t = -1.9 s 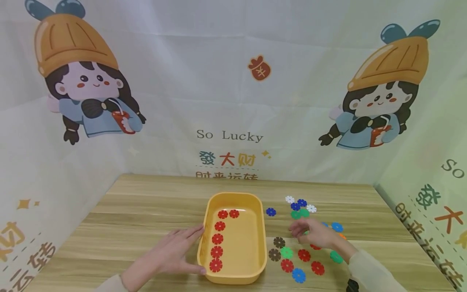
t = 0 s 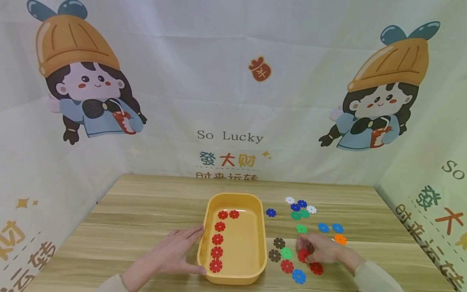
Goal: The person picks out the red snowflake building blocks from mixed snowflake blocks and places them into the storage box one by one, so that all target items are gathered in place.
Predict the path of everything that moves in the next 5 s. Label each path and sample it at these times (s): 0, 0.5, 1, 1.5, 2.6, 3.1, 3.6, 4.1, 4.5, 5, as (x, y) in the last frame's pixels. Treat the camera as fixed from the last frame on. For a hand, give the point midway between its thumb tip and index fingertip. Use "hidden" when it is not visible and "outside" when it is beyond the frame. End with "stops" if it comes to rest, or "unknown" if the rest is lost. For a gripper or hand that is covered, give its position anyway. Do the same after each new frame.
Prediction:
red snowflake block: (303, 255) (301, 254) (296, 235) (287, 217) (247, 190) (233, 191) (228, 201) (232, 217) (233, 225) (233, 225)
right hand: (291, 248) (291, 247) (285, 227) (276, 211) (241, 187) (228, 187) (224, 197) (228, 211) (228, 216) (230, 217)

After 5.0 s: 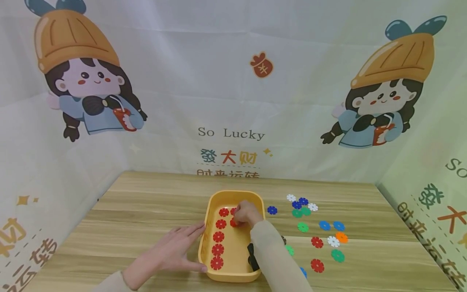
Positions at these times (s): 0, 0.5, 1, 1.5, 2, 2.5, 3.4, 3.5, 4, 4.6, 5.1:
right hand: (231, 215) (233, 210) (236, 195) (242, 194) (252, 200) (266, 211) (302, 232) (303, 233) (304, 234) stops

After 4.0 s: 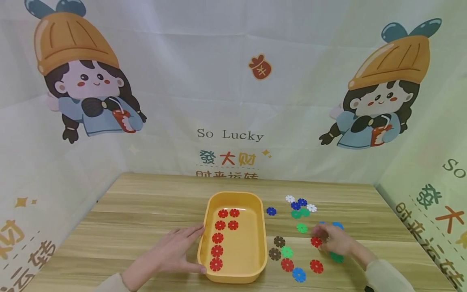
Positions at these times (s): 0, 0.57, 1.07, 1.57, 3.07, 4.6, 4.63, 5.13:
red snowflake block: (316, 242) (316, 242) (316, 243) (314, 243) (276, 204) (224, 198) (224, 199) (225, 211)
right hand: (303, 234) (303, 236) (304, 238) (302, 237) (268, 200) (221, 195) (221, 195) (223, 206)

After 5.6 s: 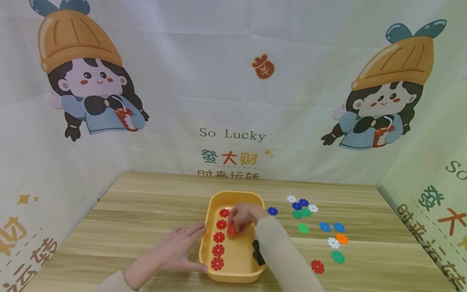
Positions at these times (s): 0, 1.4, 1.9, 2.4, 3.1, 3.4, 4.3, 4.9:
right hand: (229, 222) (230, 214) (234, 202) (244, 205) (271, 223) (285, 232) (308, 256) (307, 257)

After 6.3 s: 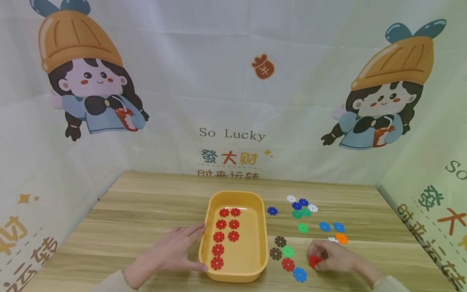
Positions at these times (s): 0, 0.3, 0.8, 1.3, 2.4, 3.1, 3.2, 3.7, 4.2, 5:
red snowflake block: (314, 261) (308, 249) (295, 230) (273, 208) (229, 198) (225, 219) (225, 221) (227, 237) (231, 245) (232, 249)
right hand: (302, 253) (296, 242) (285, 224) (264, 203) (223, 194) (222, 214) (223, 217) (224, 228) (226, 233) (225, 235)

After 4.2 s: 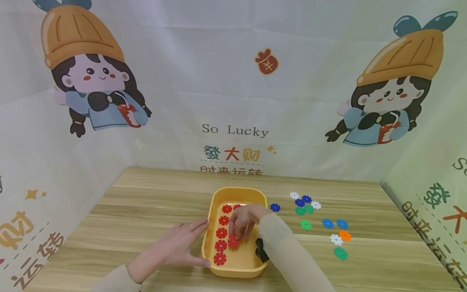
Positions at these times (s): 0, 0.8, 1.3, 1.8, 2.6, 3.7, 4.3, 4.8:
right hand: (229, 229) (228, 232) (228, 231) (228, 225) (247, 207) (278, 227) (283, 247) (283, 249)

